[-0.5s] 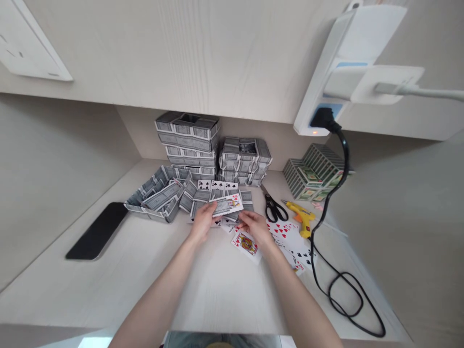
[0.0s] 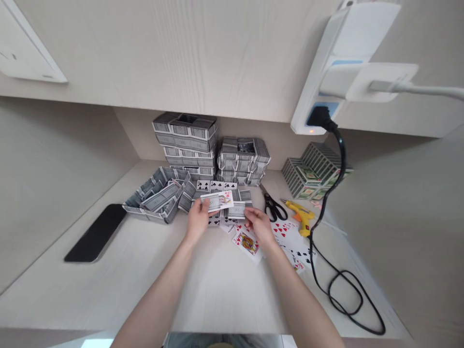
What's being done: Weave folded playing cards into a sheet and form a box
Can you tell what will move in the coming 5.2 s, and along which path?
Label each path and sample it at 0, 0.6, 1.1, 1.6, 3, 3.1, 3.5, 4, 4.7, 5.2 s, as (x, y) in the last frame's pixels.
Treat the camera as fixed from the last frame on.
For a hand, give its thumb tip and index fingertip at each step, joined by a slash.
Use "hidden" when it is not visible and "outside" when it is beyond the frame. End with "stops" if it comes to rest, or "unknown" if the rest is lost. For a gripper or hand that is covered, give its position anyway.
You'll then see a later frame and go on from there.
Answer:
grey folded-card strip with a king insert: (216, 201) (221, 204) (216, 202) (225, 207) (226, 210) (227, 210) (225, 212) (224, 215) (226, 218) (226, 219)
folded grey-backed card: (236, 211) (244, 206) (242, 209) (242, 212) (248, 213) (248, 213) (245, 216) (243, 220) stops
left hand: (211, 199)/(212, 200) (216, 201)/(216, 203) (211, 199)/(212, 202) (217, 205)/(220, 205) (222, 207)/(222, 203) (221, 207)/(221, 204) (219, 206)/(218, 204) (219, 204)/(219, 207) (220, 206)/(221, 210) (221, 208)/(221, 212)
right hand: (244, 211)/(244, 210) (250, 208)/(252, 206) (250, 210)/(253, 207) (245, 210)/(243, 207) (246, 209)/(250, 204) (246, 210)/(249, 201) (242, 214)/(240, 204) (240, 216)/(238, 210) (242, 217)/(239, 213) (242, 218)/(238, 214)

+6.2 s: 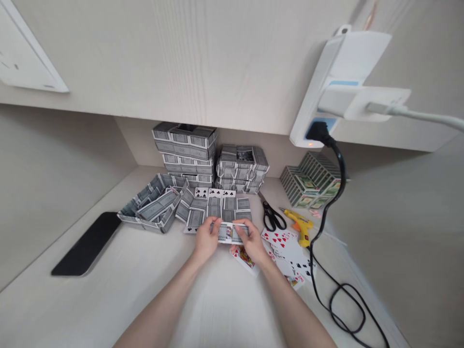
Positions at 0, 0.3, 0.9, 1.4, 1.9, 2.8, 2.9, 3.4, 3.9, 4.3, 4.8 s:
grey folded-card strip with a king insert: (226, 232) (228, 233) (231, 225) (243, 215) (239, 214) (208, 209) (209, 210) (219, 212) (211, 215) (212, 216) (216, 219)
folded grey-backed card: (239, 233) (237, 235) (239, 224) (252, 217) (248, 217) (216, 212) (218, 213) (228, 214) (221, 218) (222, 218) (225, 221)
red face card: (246, 258) (246, 258) (246, 258) (246, 258) (246, 258) (247, 256) (249, 255) (253, 219) (246, 223) (247, 226) (242, 230)
left hand: (220, 221)/(221, 224) (222, 222)/(223, 226) (215, 217)/(220, 214) (213, 218)/(213, 213) (220, 220)/(219, 211) (206, 210)/(198, 209) (207, 211)/(199, 209) (218, 214)/(209, 211) (211, 218)/(203, 210) (210, 220)/(208, 215) (212, 222)/(211, 216)
right hand: (236, 227)/(235, 224) (234, 229)/(232, 226) (239, 229)/(242, 215) (254, 216)/(260, 211) (249, 218)/(253, 211) (241, 262)/(244, 243) (242, 255)/(245, 241) (256, 217)/(253, 217) (248, 221)/(247, 216) (246, 225)/(243, 222) (240, 228)/(237, 229)

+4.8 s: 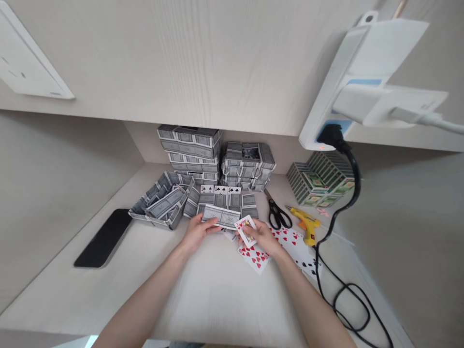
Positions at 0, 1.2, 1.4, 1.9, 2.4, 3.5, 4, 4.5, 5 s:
grey folded-card strip with a king insert: (221, 217) (221, 217) (221, 217) (223, 219) (223, 222) (228, 230) (230, 231) (229, 230) (207, 209)
folded grey-backed card: (231, 219) (231, 219) (231, 219) (233, 222) (232, 228) (236, 236) (238, 237) (237, 236) (214, 209)
red face card: (247, 231) (249, 229) (250, 228) (249, 232) (245, 240) (246, 244) (247, 245) (247, 247) (230, 212)
left hand: (218, 220)/(216, 214) (220, 221)/(217, 213) (219, 221)/(217, 213) (221, 222)/(218, 215) (223, 225)/(216, 220) (229, 232)/(222, 226) (231, 234)/(225, 226) (230, 235)/(224, 227) (204, 213)/(201, 209)
right hand: (245, 227)/(242, 227) (247, 224)/(245, 225) (248, 223)/(246, 224) (244, 230)/(244, 230) (240, 238)/(240, 237) (238, 253)/(236, 240) (238, 254)/(237, 241) (238, 251)/(235, 240) (241, 220)/(240, 221)

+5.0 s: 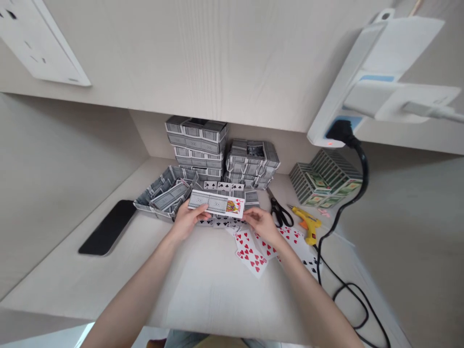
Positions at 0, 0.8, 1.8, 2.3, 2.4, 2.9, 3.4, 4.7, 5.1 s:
grey folded-card strip with a king insert: (210, 203) (212, 204) (219, 208) (220, 207) (220, 207) (221, 211) (218, 207) (224, 215) (227, 219)
folded grey-backed card: (218, 204) (219, 205) (226, 210) (227, 208) (227, 208) (227, 212) (223, 208) (228, 216) (230, 220)
red face card: (233, 207) (235, 207) (241, 212) (242, 210) (242, 210) (243, 214) (240, 209) (243, 219) (244, 222)
folded grey-backed card: (251, 210) (249, 216) (262, 217) (260, 217) (260, 217) (260, 218) (260, 219) (260, 222) (257, 224)
left hand: (208, 207)/(205, 203) (210, 207)/(206, 203) (216, 212)/(214, 208) (217, 213)/(215, 207) (217, 212)/(215, 207) (218, 216)/(213, 201) (214, 213)/(207, 195) (219, 218)/(214, 203) (221, 221)/(216, 206)
right hand: (243, 216)/(243, 217) (246, 226)/(247, 206) (261, 217)/(261, 213) (256, 221)/(258, 215) (256, 221)/(257, 214) (255, 221)/(257, 214) (256, 221)/(256, 215) (259, 217)/(258, 215) (255, 220)/(254, 216)

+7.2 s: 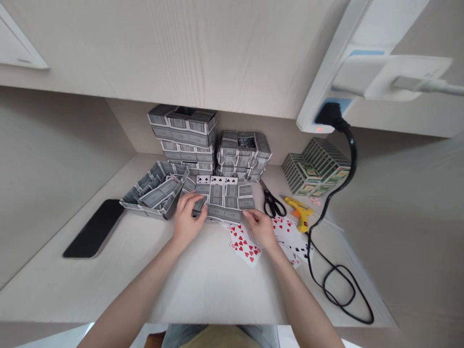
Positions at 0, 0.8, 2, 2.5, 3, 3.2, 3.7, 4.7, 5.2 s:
grey folded-card strip with a king insert: (223, 213) (220, 203) (220, 203) (220, 203) (220, 203) (220, 203) (220, 203) hidden hidden
folded grey-backed card: hidden (208, 213) (219, 226) (221, 223) (223, 222) (222, 224) (223, 227) (209, 212) (209, 211)
hearts number card: (246, 248) (246, 245) (243, 214) (242, 218) (244, 219) (243, 220) (241, 223) (223, 207) (223, 206)
left hand: (204, 207)/(204, 198) (213, 218)/(210, 200) (217, 236)/(228, 212) (219, 235)/(228, 211) (222, 233)/(227, 210) (221, 234)/(228, 212) (223, 236)/(229, 216) (215, 219)/(217, 203) (214, 218)/(215, 200)
right hand: (246, 213)/(245, 214) (242, 252)/(247, 232) (247, 212)/(248, 212) (245, 216)/(247, 219) (249, 217)/(251, 222) (249, 219)/(252, 223) (241, 221)/(244, 225) (231, 191)/(233, 185) (241, 188)/(244, 189)

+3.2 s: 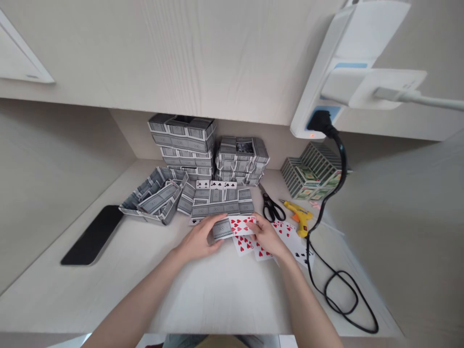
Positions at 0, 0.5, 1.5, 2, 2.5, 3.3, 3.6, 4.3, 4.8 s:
folded grey-backed card: (221, 229) (222, 232) (208, 217) (208, 216) (207, 215) (212, 224) (215, 227) (208, 217) (208, 217)
hearts number card: (242, 225) (240, 228) (223, 212) (222, 210) (221, 208) (227, 219) (227, 224) hidden hidden
folded grey-backed card: (244, 194) (244, 194) (237, 194) (242, 192) (243, 211) (242, 218) (236, 222) (226, 210) (225, 210)
left hand: (220, 239)/(227, 217) (222, 241)/(228, 221) (214, 224)/(216, 208) (214, 223)/(214, 205) (213, 222)/(211, 204) (218, 233)/(219, 211) (220, 236)/(221, 213) (213, 224)/(213, 205) (213, 223)/(213, 205)
right hand: (248, 223)/(251, 228) (240, 225)/(244, 230) (230, 196)/(233, 189) (240, 193)/(243, 194) (243, 212)/(245, 208) (243, 215)/(242, 213) (238, 217)/(235, 215) (239, 244)/(243, 222) (237, 246)/(241, 225)

